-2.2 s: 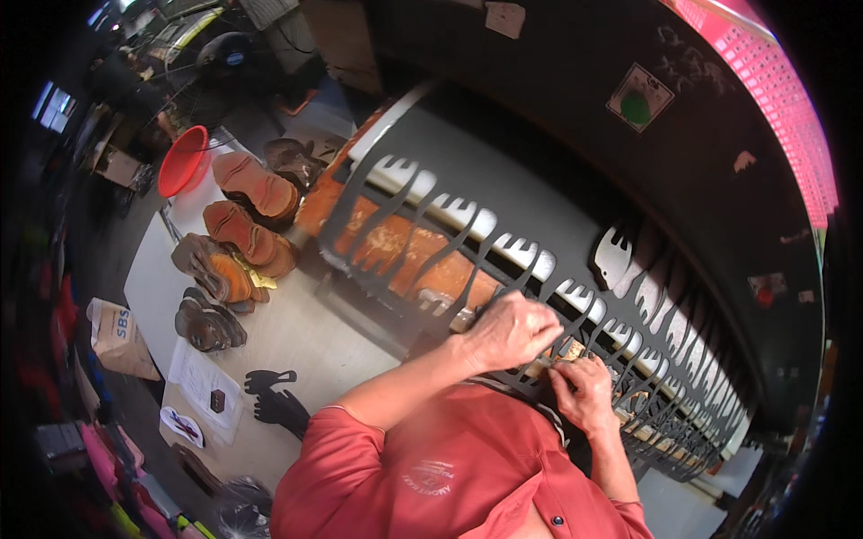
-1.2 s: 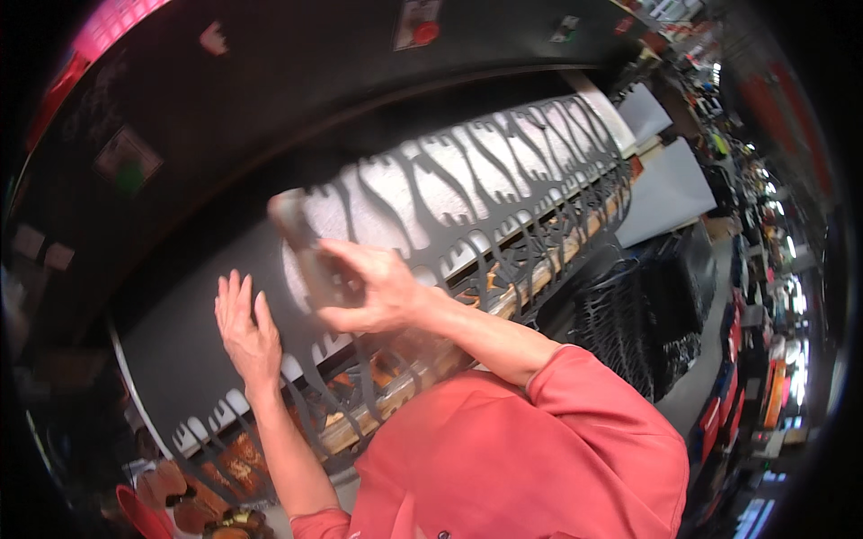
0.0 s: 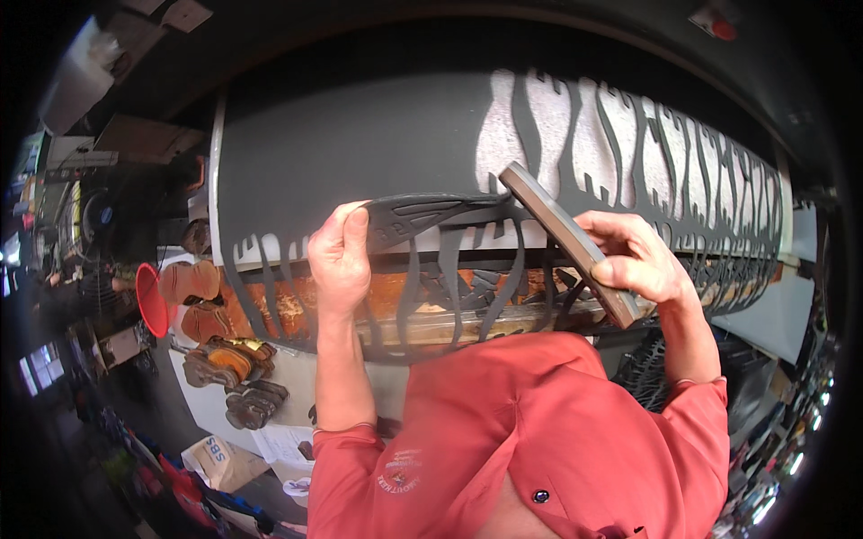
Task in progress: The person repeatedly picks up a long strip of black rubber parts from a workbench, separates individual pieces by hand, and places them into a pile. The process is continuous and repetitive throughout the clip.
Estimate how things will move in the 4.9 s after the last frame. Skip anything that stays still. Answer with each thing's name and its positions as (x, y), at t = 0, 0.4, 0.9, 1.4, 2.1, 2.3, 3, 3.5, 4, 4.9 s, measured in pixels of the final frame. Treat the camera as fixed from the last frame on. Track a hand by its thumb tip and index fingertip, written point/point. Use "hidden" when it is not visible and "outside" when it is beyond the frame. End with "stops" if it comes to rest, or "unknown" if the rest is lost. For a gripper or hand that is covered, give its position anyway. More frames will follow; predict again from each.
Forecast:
metal cutting die: (569, 243) (607, 220) (587, 175) (583, 180) (573, 195) (573, 195) (553, 180) (463, 147) (458, 141) (460, 164)
large black rubber sheet with cutouts: (452, 182) (452, 182) (452, 182) (452, 182) (498, 209) (492, 215) (481, 215) stops
black rubber sole piece: (425, 216) (304, 211) (305, 389) (341, 426) hidden hidden hidden hidden hidden hidden
left hand: (358, 209)/(368, 201) (249, 232)/(272, 227) (264, 382)/(267, 377) (247, 345)/(244, 335) (230, 158)/(218, 176) (237, 164)/(220, 184) (321, 159)/(304, 144) (464, 242)/(443, 162) (467, 230)/(448, 164) (423, 265)/(420, 264)
right hand: (593, 274)/(563, 242) (622, 262)/(622, 215) (589, 200)/(603, 166) (586, 205)/(599, 171) (572, 220)/(585, 189) (575, 220)/(588, 188) (570, 203)/(560, 157) (514, 143)/(494, 102) (518, 141)/(493, 104) (545, 201)/(544, 191)

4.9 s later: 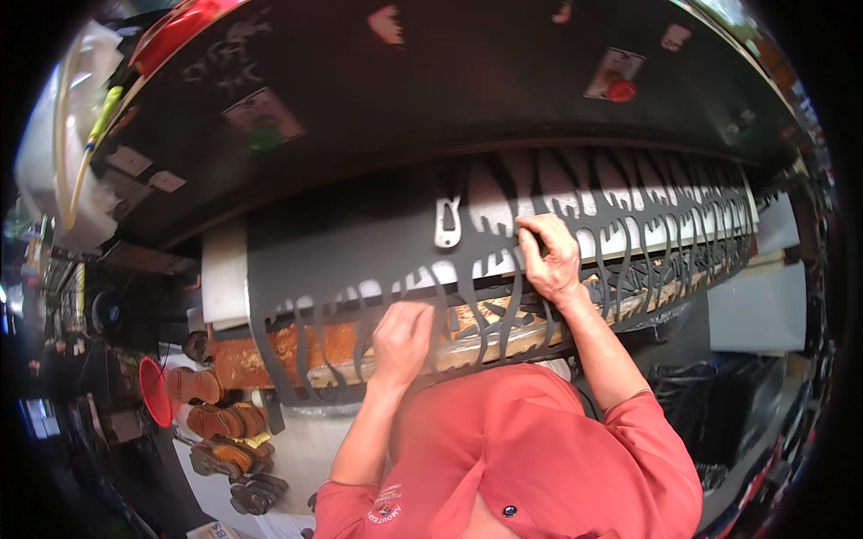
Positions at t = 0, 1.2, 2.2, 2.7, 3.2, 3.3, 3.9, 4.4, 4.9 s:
metal cutting die: (448, 210) (448, 210) (448, 210) (453, 208) (539, 248) (537, 252) (516, 237) (515, 235) (508, 244)
sliding press tray with white cutting board: (445, 276) (460, 305) (448, 282) (446, 291) stops
black rubber sole piece: hidden hidden hidden hidden (559, 238) (545, 245) (502, 214) (498, 216) (394, 228)
left hand: (427, 312)/(424, 310) (435, 294)/(425, 295) (450, 335)/(449, 332) (418, 226)/(409, 204) (417, 227)/(406, 205) (419, 224)/(407, 201) (487, 228)/(500, 211) (480, 226)/(488, 220) (336, 217)/(353, 216)
right hand: (525, 232)/(522, 222) (489, 305)/(488, 295) (511, 294)/(508, 282) (431, 185)/(457, 152) (541, 282)/(621, 204) (522, 282)/(569, 211) (501, 269)/(517, 202) (496, 269)/(516, 199) (506, 275)/(528, 215)

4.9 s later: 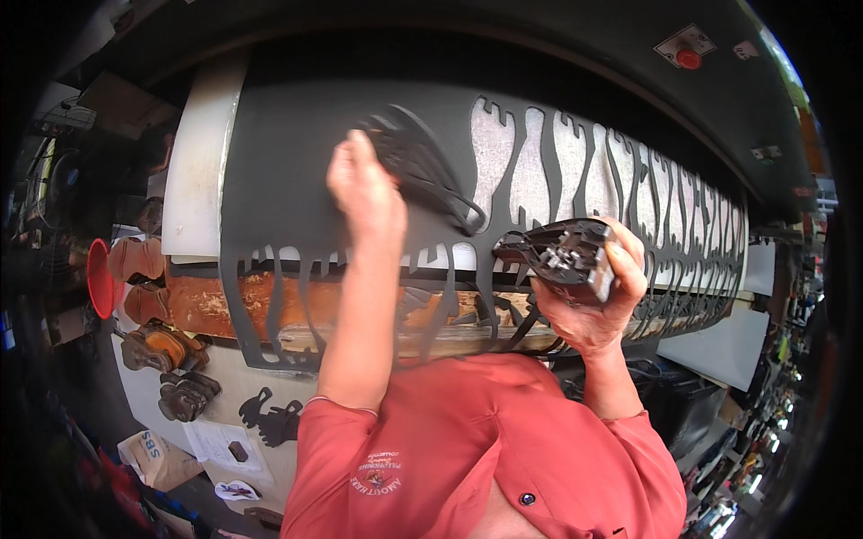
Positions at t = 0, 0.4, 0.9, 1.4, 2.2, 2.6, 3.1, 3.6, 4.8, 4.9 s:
metal cutting die: (564, 259) (558, 248) (467, 228) (451, 164) (439, 166) (441, 161) (441, 161) hidden hidden hidden
sliding press tray with white cutting board: (458, 256) (458, 256) (458, 256) (458, 256) (458, 256) (458, 256) (449, 260) (439, 277) (446, 305) (446, 309)
black rubber sole piece: (415, 162) (388, 170) (210, 406) hidden hidden hidden hidden hidden hidden hidden
left hand: (346, 128)/(368, 131) (353, 143)/(337, 125) (195, 404)/(185, 408) (341, 279)/(303, 222) (447, 234)/(430, 165) (414, 307)/(409, 267) (427, 297)/(420, 304) (433, 276)/(417, 284) (432, 317)/(423, 319) (431, 327)/(421, 329)
right hand: (533, 274)/(606, 246) (518, 269)/(602, 224) (499, 222)/(452, 190) (494, 186)/(475, 147) (495, 188)/(467, 152) (521, 238)/(513, 210) (522, 230)/(524, 219) (287, 217)/(275, 175) (483, 312)/(480, 302) (481, 322)/(478, 312)

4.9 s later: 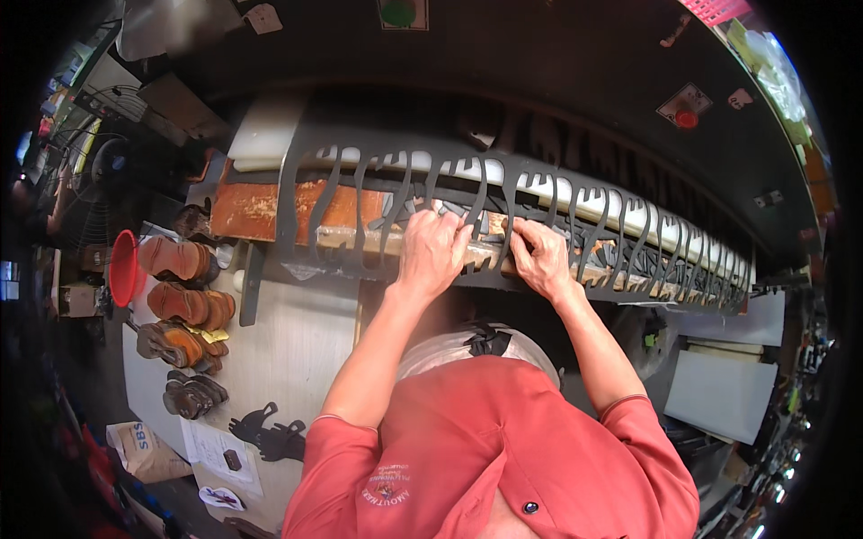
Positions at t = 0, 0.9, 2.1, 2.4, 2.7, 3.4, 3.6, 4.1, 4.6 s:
metal cutting die: hidden (489, 193) (542, 210) (540, 220) (571, 227) (565, 221) (570, 214) (579, 202) (514, 195)
sliding press tray with white cutting board: (479, 216) (449, 273) stops
black rubber sole piece: hidden hidden (529, 207) (522, 216) (438, 197) (317, 236) (234, 326) (270, 420) hidden
left hand: (466, 231)/(457, 232) (429, 214)/(432, 187) (553, 252)/(533, 196) (503, 216)/(513, 206) (384, 187)/(406, 183) (246, 245)/(259, 237) (188, 337)/(194, 330) (236, 419)/(238, 419) (272, 279)/(267, 260)
right hand: (511, 234)/(508, 222) (467, 223)/(475, 182) (564, 218)/(553, 186) (559, 218)/(546, 187) (615, 225)/(578, 190) (543, 255)/(568, 208) (556, 239)/(575, 201) (568, 223)/(580, 190) (557, 208)/(507, 172)

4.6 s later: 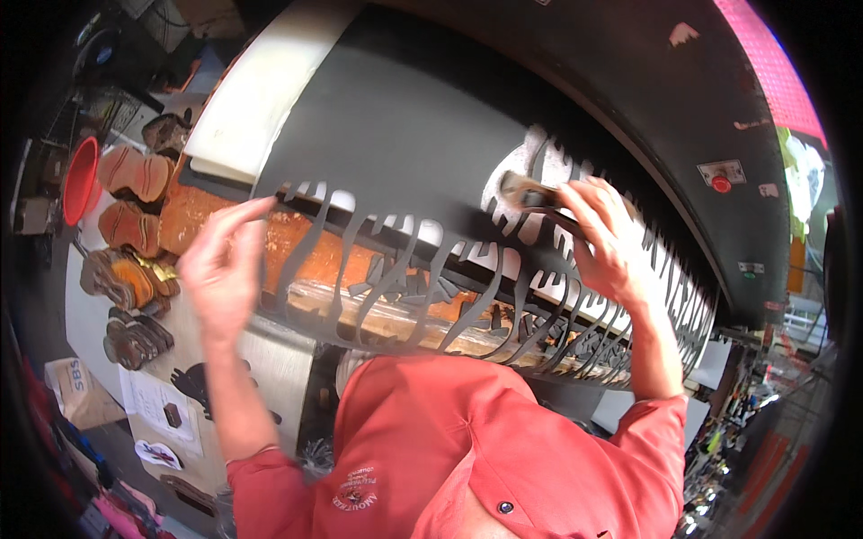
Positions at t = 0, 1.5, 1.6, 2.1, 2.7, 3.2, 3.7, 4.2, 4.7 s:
metal cutting die: (542, 202) (471, 161) (471, 161) (471, 161) (471, 161) (471, 161) (471, 161) (471, 161) (483, 187)
sliding press tray with white cutting board: (452, 249) (452, 249) (452, 249) (455, 262) (434, 282) (433, 284) (459, 280) (431, 264) (431, 264)
left hand: (255, 234)/(252, 208) (435, 233)/(449, 182) (424, 262)/(434, 218) (428, 294)/(433, 286) (437, 277)/(440, 268) (438, 272)/(428, 270) (435, 282)/(428, 282) (416, 291)/(417, 284) (418, 177)/(422, 150)
right hand: (585, 234)/(559, 186) (538, 171)/(532, 129) (538, 210)/(538, 174) (540, 249)/(540, 234) (498, 247)/(499, 235) (472, 294)/(474, 287) (477, 299)/(477, 292) (503, 187)/(524, 164) (499, 146)/(524, 132)

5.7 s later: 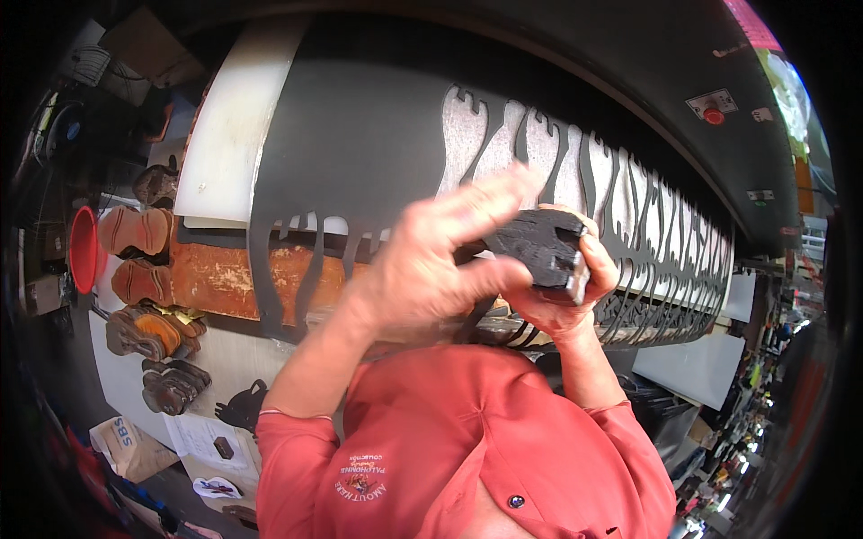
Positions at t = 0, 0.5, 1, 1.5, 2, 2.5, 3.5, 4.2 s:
metal cutting die: (556, 267) (539, 242) (534, 255) (527, 232) (444, 150) (423, 146) (414, 138) (424, 142)
black rubber sole piece: (531, 245) (504, 202) (370, 156) (183, 328) (249, 399) hidden hidden hidden
left hand: (519, 277)/(518, 179) (494, 173)/(506, 188) (292, 122)/(321, 118) (139, 319)/(148, 310) (175, 348)/(186, 349) (436, 212)/(411, 137) (413, 215)/(393, 149) (422, 292)/(420, 297)
right hand: (493, 273)/(584, 247) (484, 256)/(571, 226) (496, 265)/(581, 241) (488, 257)/(577, 201) (466, 177)/(414, 167) (471, 178)/(448, 142) (470, 180)/(435, 136) (506, 234)/(500, 219)

